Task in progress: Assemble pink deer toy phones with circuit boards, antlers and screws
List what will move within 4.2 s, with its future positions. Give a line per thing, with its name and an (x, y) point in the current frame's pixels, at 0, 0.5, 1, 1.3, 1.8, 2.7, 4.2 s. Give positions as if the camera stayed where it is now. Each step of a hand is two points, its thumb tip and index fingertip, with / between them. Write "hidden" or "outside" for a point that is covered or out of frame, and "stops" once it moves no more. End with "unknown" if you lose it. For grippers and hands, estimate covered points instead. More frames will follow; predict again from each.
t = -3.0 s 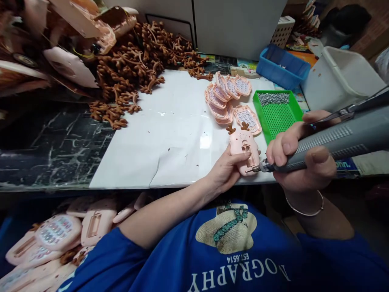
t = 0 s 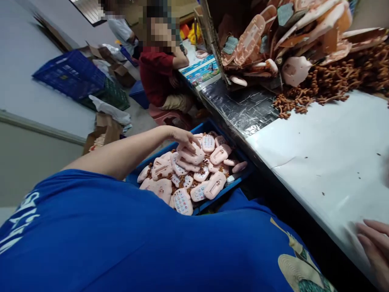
pink toy phone back shell: hidden hidden hidden hidden hidden (365, 191) (348, 186)
green and brown circuit board: hidden hidden hidden hidden hidden (339, 220) (316, 192)
left hand: (196, 153)/(201, 151) (188, 153)/(194, 152) (262, 96)/(265, 93) (286, 84)/(310, 60) unknown

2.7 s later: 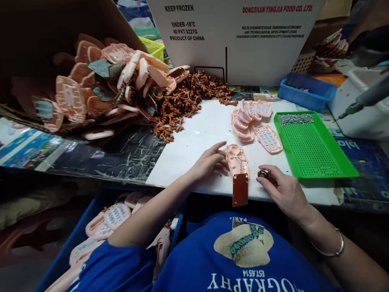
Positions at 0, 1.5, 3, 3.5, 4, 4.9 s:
pink toy phone back shell: (237, 161) (225, 168) (224, 162) (236, 166) stops
green and brown circuit board: (240, 189) (212, 189) (215, 176) (253, 148) (255, 153) (256, 156)
left hand: (226, 157)/(228, 142) (213, 172)/(215, 160) (215, 157)/(216, 144) (241, 166)/(236, 159) (237, 168)/(234, 171) (240, 167)/(237, 169)
right hand: (259, 177)/(258, 168) (235, 163)/(234, 161) (229, 179)/(216, 175) (251, 153)/(255, 156) (252, 158)/(254, 159) (254, 159)/(255, 159)

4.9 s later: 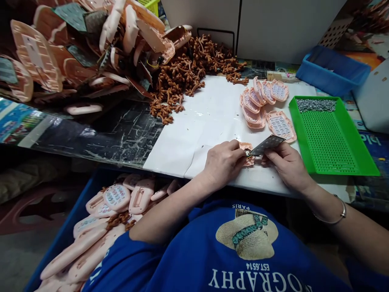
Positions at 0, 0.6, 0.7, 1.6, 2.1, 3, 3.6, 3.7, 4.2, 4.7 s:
green and brown circuit board: (266, 146) (258, 144) (259, 143) (258, 145) (255, 144) (258, 145) (256, 144) stops
left hand: (247, 156)/(242, 158) (248, 157)/(246, 157) (247, 157)/(246, 156) (247, 157)/(246, 156) (247, 157)/(248, 155) (247, 158)/(247, 158) (248, 158)/(249, 156) stops
right hand: (264, 150)/(264, 150) (259, 148)/(260, 149) (259, 148)/(260, 147) (257, 148)/(259, 148) (256, 148)/(256, 148) (257, 148)/(258, 148) (257, 147)/(259, 149) (257, 147)/(259, 149) stops

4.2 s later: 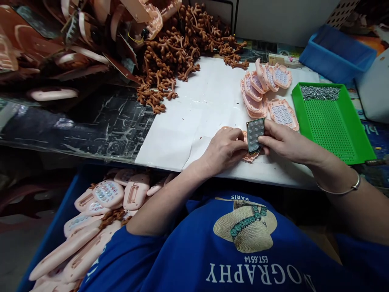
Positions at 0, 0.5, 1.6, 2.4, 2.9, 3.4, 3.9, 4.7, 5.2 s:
pink toy phone back shell: (247, 148) (247, 148) (248, 150) (242, 150) (237, 157) (238, 157) (237, 157) (237, 157) (246, 155)
green and brown circuit board: (255, 135) (255, 135) (250, 136) (241, 149) (240, 156) (241, 154) (241, 155) (240, 155) (245, 152)
left hand: (249, 150)/(250, 148) (249, 150)/(252, 149) (248, 150)/(249, 151) (235, 161)/(235, 132) (236, 171)/(235, 142) (236, 172)/(233, 137) (237, 172)/(232, 137) (236, 172)/(233, 136) (249, 167)/(250, 157)
right hand: (258, 138)/(259, 139) (258, 139)/(258, 139) (255, 138)/(262, 139) (246, 142)/(242, 138) (246, 163)/(239, 145) (247, 162)/(241, 144) (246, 163)/(240, 145) (245, 163)/(239, 146) (244, 161)/(238, 149)

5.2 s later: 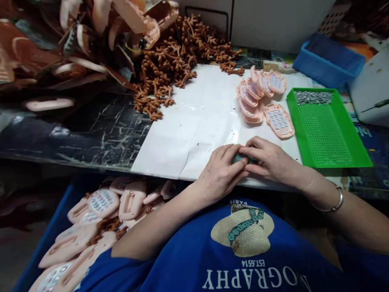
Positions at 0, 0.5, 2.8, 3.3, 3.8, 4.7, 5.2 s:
gray electric screwdriver: (382, 104) outside outside (379, 129) outside outside outside
pink toy phone back shell: (243, 161) (265, 160) (283, 159) (283, 160) (285, 161) (289, 161) (284, 164)
green and brown circuit board: (242, 158) (263, 158) (282, 158) (283, 159) (286, 160) (288, 159) (283, 164)
left hand: (246, 173)/(247, 162) (246, 168)/(257, 161) (271, 175)/(278, 170) (271, 176)/(278, 171) (271, 174)/(279, 171) (265, 172)/(278, 167) (260, 153)/(265, 147)
right hand: (241, 167)/(235, 155) outside (352, 132)/(366, 100) (331, 132)/(355, 103) (323, 129)/(345, 104) (388, 128)/outside unknown

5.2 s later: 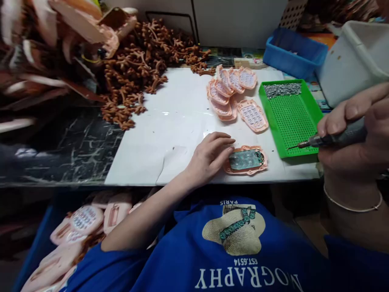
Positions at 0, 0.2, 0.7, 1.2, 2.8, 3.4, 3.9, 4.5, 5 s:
gray electric screwdriver: (348, 129) (324, 138) (300, 137) (303, 138) hidden (385, 62) stops
pink toy phone back shell: (246, 160) (241, 162) (231, 165) (232, 167) (208, 152) (223, 150) (223, 156) stops
green and brown circuit board: (245, 160) (240, 161) (230, 162) (230, 164) (207, 151) (223, 148) (224, 155) stops
brown antler piece: hidden hidden hidden hidden (185, 117) (242, 144) (232, 150) stops
left hand: (232, 150)/(237, 144) (230, 153)/(233, 146) (233, 156)/(234, 149) (237, 159)/(232, 159) (183, 122)/(183, 127) (229, 159)/(231, 142) (231, 165)/(227, 145) (230, 164)/(224, 137) (229, 165)/(222, 137)

